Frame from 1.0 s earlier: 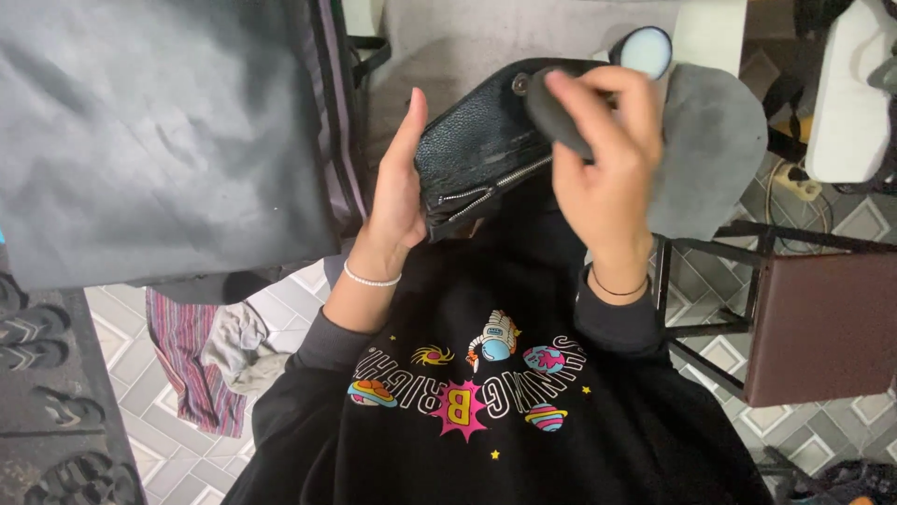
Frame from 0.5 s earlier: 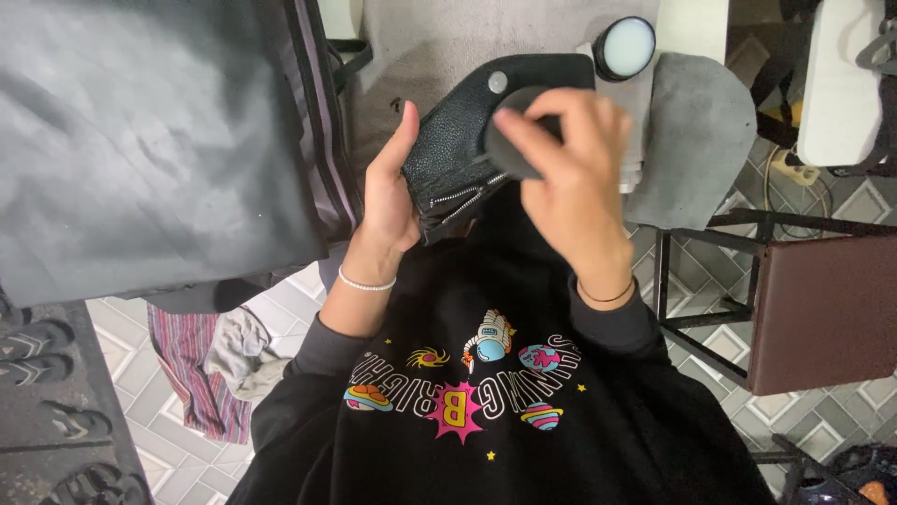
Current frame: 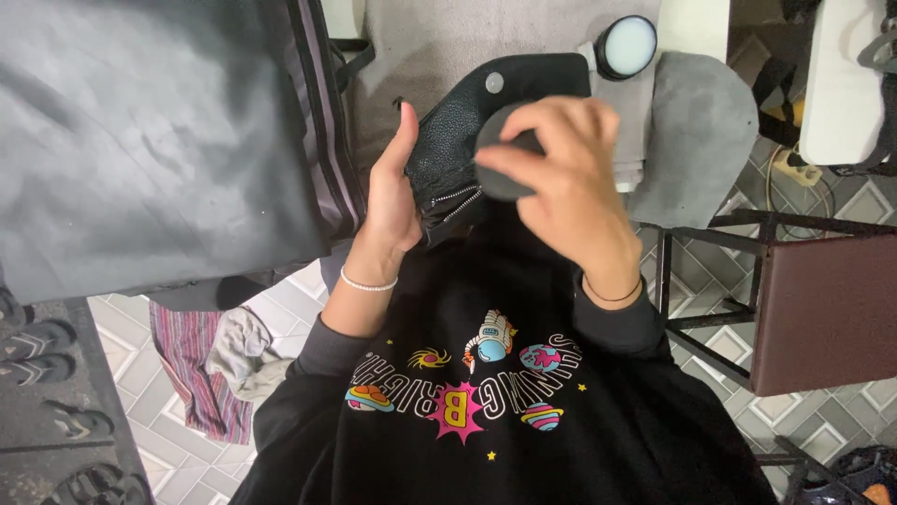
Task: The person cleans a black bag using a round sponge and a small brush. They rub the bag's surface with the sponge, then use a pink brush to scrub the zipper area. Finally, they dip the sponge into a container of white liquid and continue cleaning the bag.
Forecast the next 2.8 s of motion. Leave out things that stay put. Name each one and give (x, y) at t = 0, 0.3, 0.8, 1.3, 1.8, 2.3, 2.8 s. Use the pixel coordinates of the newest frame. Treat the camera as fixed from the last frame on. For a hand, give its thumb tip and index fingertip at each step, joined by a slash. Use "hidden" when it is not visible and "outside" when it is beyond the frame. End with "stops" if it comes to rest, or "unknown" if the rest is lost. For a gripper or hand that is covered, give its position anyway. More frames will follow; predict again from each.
round dark gray sponge: (510, 151) (487, 157) (525, 137) (540, 125) (454, 181) (457, 186) (588, 103)
black leather zippered bag: (474, 143) (470, 125) (477, 143) (491, 148) (503, 133) (506, 132) (496, 143)
left hand: (406, 106)/(460, 104) (405, 104)/(474, 107) (398, 106)/(440, 104) (400, 120)/(441, 121) (402, 122)/(442, 119) (405, 110)/(433, 115) (408, 114)/(416, 115)
right hand: (549, 171)/(486, 144) (525, 176)/(464, 159) (525, 146)/(507, 113) (530, 114)/(531, 99) (469, 168)/(449, 168) (492, 173)/(459, 178) (576, 108)/(588, 83)

